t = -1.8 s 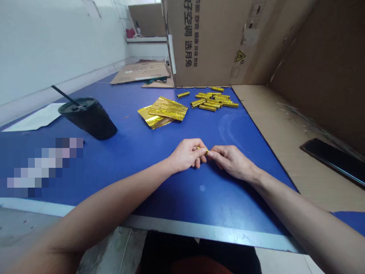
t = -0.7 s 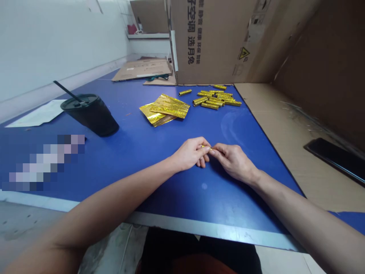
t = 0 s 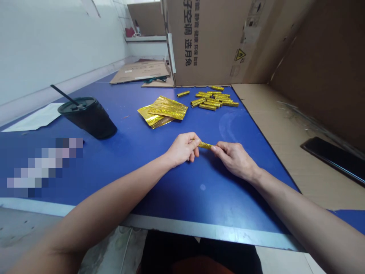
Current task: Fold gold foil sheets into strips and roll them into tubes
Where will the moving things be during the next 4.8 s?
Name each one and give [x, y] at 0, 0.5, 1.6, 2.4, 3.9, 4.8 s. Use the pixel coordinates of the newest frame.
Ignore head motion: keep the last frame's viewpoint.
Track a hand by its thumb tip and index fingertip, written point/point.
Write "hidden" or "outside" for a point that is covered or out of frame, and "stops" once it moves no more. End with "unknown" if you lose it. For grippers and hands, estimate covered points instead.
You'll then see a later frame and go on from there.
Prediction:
folded gold foil strip: [205, 145] [206, 148] [205, 148] [207, 150] [214, 146] [208, 155]
left hand: [203, 141]/[200, 146] [202, 145]/[204, 145] [201, 145]/[202, 145] [207, 151]/[209, 151] [209, 153]/[207, 151] [211, 154]/[208, 153]
right hand: [212, 148]/[219, 159] [211, 147]/[217, 159] [212, 149]/[216, 158] [209, 152]/[213, 159] [216, 146]/[215, 140] [213, 147]/[218, 147]

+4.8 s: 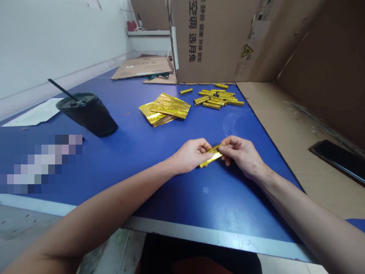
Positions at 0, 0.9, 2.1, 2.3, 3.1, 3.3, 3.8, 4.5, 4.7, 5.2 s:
folded gold foil strip: [212, 156] [218, 150] [211, 150] [211, 152] [209, 158] [209, 158] [209, 163] [215, 155] stops
left hand: [215, 156]/[212, 154] [210, 150]/[208, 143] [209, 151]/[211, 148] [210, 153]/[211, 149] [210, 152]/[218, 153] [208, 151]/[218, 156] [210, 155]/[217, 154] [209, 160]/[226, 151] [209, 160]/[228, 148] [208, 163]/[230, 144]
right hand: [218, 148]/[222, 148] [225, 138]/[224, 140] [221, 144]/[224, 150] [220, 143]/[222, 150] [219, 147]/[219, 151] [218, 149]/[218, 152] [216, 152]/[219, 155] [220, 147]/[224, 152] [223, 144]/[227, 148] [222, 142]/[224, 146]

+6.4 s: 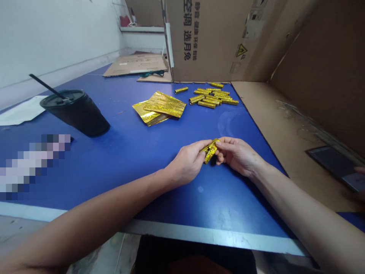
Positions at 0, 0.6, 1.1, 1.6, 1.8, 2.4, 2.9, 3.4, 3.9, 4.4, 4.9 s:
folded gold foil strip: [210, 151] [210, 149] [211, 148] [211, 146] [212, 145] [212, 141] [212, 142] [210, 145] [209, 142] [210, 140] [207, 144]
left hand: [205, 151]/[214, 143] [204, 153]/[213, 140] [205, 156]/[219, 140] [209, 156]/[216, 140] [210, 155]/[215, 138] [205, 147]/[212, 136] [206, 149]/[213, 138] [206, 145]/[212, 139] [204, 138]/[201, 133] [203, 139]/[202, 137] [201, 139]/[197, 142]
right hand: [215, 144]/[218, 146] [217, 143]/[218, 145] [217, 140]/[220, 144] [218, 138]/[221, 142] [219, 138]/[222, 142] [221, 140]/[222, 142] [219, 141]/[221, 142] [219, 141]/[222, 143] [219, 139]/[218, 137] [214, 146]/[214, 138] [210, 151]/[206, 141]

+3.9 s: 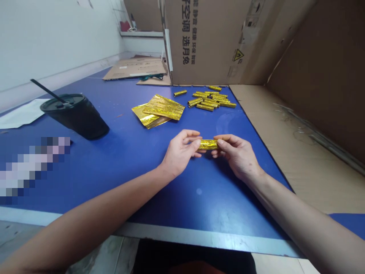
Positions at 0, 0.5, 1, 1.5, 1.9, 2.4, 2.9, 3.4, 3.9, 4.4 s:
folded gold foil strip: [208, 145] [209, 142] [206, 146] [207, 146] [206, 146] [202, 151] [207, 147] [205, 152] stops
left hand: [202, 141]/[200, 136] [202, 141]/[201, 139] [200, 141]/[196, 144] [202, 144]/[202, 140] [203, 140]/[203, 140] [198, 148]/[199, 145] [198, 147]/[204, 142] [202, 153]/[209, 148] [202, 153]/[208, 150] [201, 152]/[206, 150]
right hand: [217, 141]/[217, 139] [212, 148]/[212, 141] [208, 154]/[205, 143] [211, 149]/[207, 143] [215, 144]/[210, 143] [211, 153]/[203, 150] [213, 148]/[209, 146] [207, 156]/[207, 152] [210, 153]/[207, 153] [208, 152]/[206, 151]

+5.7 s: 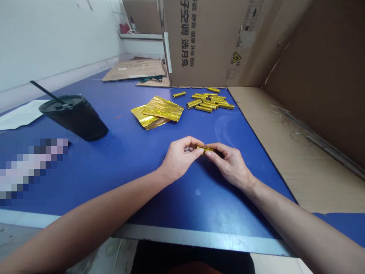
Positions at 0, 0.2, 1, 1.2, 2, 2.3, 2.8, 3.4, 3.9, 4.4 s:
folded gold foil strip: [206, 149] [204, 151] [204, 151] [204, 152] [205, 146] [207, 143] [202, 139] [204, 143] [202, 144] [200, 146]
left hand: [205, 150]/[203, 147] [204, 148]/[202, 147] [204, 147]/[202, 146] [204, 148]/[202, 148] [200, 143]/[197, 140] [199, 143]/[196, 143] [193, 138]/[191, 140] [193, 139]/[194, 143] [202, 147]/[201, 138] [203, 147]/[203, 143]
right hand: [207, 153]/[201, 149] [207, 152]/[202, 151] [209, 150]/[205, 149] [209, 149]/[205, 152] [211, 145]/[209, 142] [213, 144]/[213, 141] [216, 142]/[218, 142] [213, 144]/[213, 148] [214, 143]/[215, 149] [211, 146]/[212, 151]

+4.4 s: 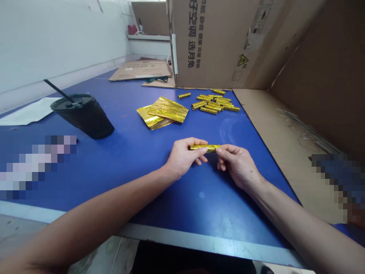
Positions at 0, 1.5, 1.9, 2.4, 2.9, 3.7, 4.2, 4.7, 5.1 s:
folded gold foil strip: [205, 148] [207, 154] [207, 154] [208, 155] [208, 152] stops
right hand: [216, 149]/[217, 154] [211, 153]/[209, 157] [212, 152]/[210, 153] [212, 152]/[210, 152] [216, 147]/[212, 152] [217, 145]/[214, 148] [215, 147]/[212, 149] [215, 148]/[211, 146] [215, 148]/[212, 146]

